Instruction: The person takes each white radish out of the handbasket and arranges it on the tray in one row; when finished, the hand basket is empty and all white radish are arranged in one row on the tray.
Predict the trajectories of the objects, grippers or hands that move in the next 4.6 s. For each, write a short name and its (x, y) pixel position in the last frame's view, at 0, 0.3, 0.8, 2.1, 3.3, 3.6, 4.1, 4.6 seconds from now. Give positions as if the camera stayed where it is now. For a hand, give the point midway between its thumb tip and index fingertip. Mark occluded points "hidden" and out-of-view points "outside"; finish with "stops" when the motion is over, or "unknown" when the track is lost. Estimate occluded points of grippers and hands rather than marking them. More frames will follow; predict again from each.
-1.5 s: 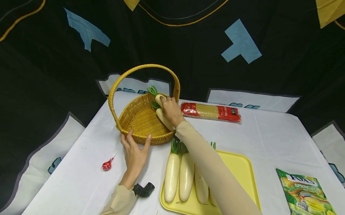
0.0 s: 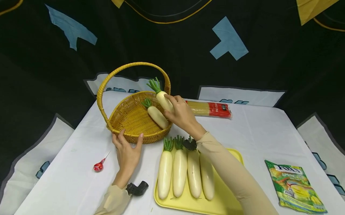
white radish with green top: (167, 103) (175, 107) (207, 125) (221, 170) (220, 172) (219, 169) stops
right hand: (162, 103) (171, 106) (201, 122) (215, 161) (214, 160) (217, 148) (204, 122) (172, 106)

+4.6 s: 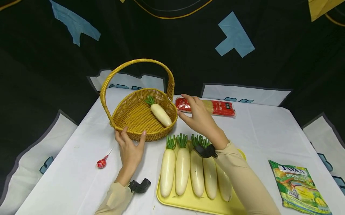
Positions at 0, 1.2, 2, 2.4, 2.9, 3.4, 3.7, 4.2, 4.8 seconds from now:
right hand: (176, 104) (153, 109) (153, 113) stops

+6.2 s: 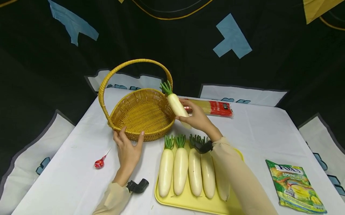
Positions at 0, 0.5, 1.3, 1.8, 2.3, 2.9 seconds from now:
white radish with green top: (178, 107) (202, 120) (232, 151) (235, 168) (235, 173) (234, 174)
right hand: (173, 109) (197, 119) (227, 148) (229, 162) (229, 168) (230, 167)

